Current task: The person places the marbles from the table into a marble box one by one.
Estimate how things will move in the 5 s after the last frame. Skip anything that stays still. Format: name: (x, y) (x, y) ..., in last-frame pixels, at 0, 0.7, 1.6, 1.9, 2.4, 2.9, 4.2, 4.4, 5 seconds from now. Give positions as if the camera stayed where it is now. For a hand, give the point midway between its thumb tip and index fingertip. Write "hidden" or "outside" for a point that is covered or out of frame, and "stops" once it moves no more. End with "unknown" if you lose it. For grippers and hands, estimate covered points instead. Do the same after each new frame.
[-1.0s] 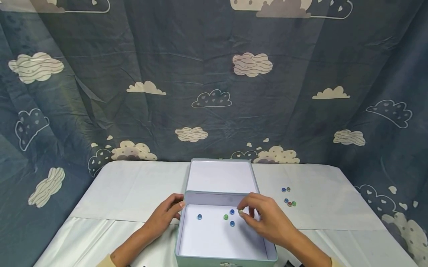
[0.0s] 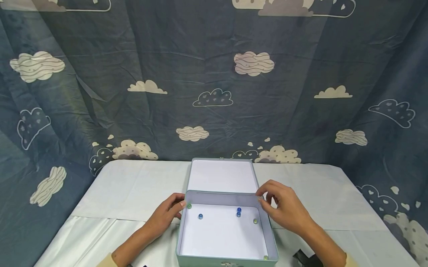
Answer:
green glass marble: hidden hidden (295, 203) (295, 203) (295, 204) (293, 198) (271, 203) (267, 207) (214, 217)
right hand: (263, 197) (287, 186) (300, 201) (300, 203) (299, 202) (299, 198) (275, 204) (271, 207) (267, 213)

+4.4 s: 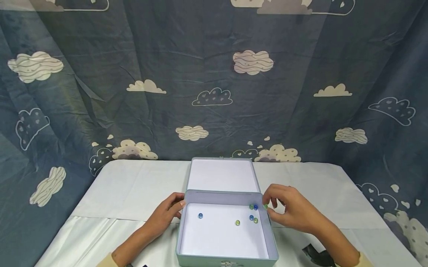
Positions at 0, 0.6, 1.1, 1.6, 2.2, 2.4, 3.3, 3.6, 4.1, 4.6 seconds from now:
green glass marble: (265, 206) (251, 207) stops
red glass marble: (290, 203) (290, 203) (290, 203) (290, 203) (290, 203) (290, 203) (290, 203) (290, 203) (283, 194) (274, 194)
right hand: (270, 206) (267, 212) (274, 201) (286, 189) (293, 196) (295, 200) (294, 202) (294, 202) (288, 195) (279, 195)

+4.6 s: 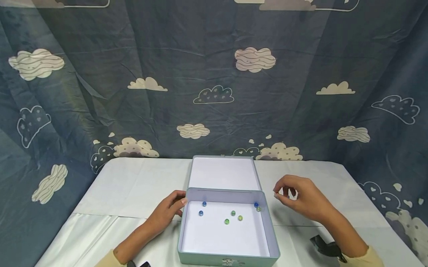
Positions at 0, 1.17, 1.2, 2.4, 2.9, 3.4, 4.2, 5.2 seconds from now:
red glass marble: (276, 193) (247, 201) (246, 202) (253, 209) stops
right hand: (280, 193) (253, 202) (252, 202) (266, 193) (279, 187) (290, 185) (291, 196) (292, 193)

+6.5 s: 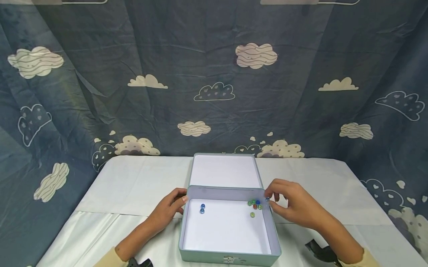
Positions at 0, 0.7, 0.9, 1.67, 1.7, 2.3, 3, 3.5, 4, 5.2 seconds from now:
light blue glass marble: (268, 198) (262, 203) (261, 213) stops
gray-brown glass marble: hidden (292, 183) (292, 183) (292, 183) (292, 183) (292, 183) (293, 185) (291, 183) (283, 182) (265, 190)
right hand: (272, 200) (268, 203) (268, 202) (284, 187) (285, 187) (294, 182) (299, 188) (296, 184) (287, 181) (271, 192)

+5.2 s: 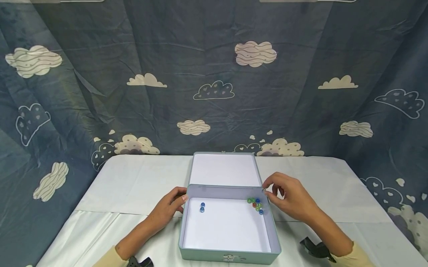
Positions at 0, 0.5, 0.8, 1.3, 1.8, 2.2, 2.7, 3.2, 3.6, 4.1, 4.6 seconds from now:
gray-brown glass marble: (263, 190) (195, 201) stops
blue glass marble: (287, 183) (287, 183) (287, 183) (287, 183) hidden hidden hidden hidden (293, 185) (279, 183) (265, 189)
right hand: (270, 190) (275, 186) (280, 183) (289, 183) (295, 182) (317, 184) (314, 191) (305, 190) (297, 186) (284, 183) (272, 190)

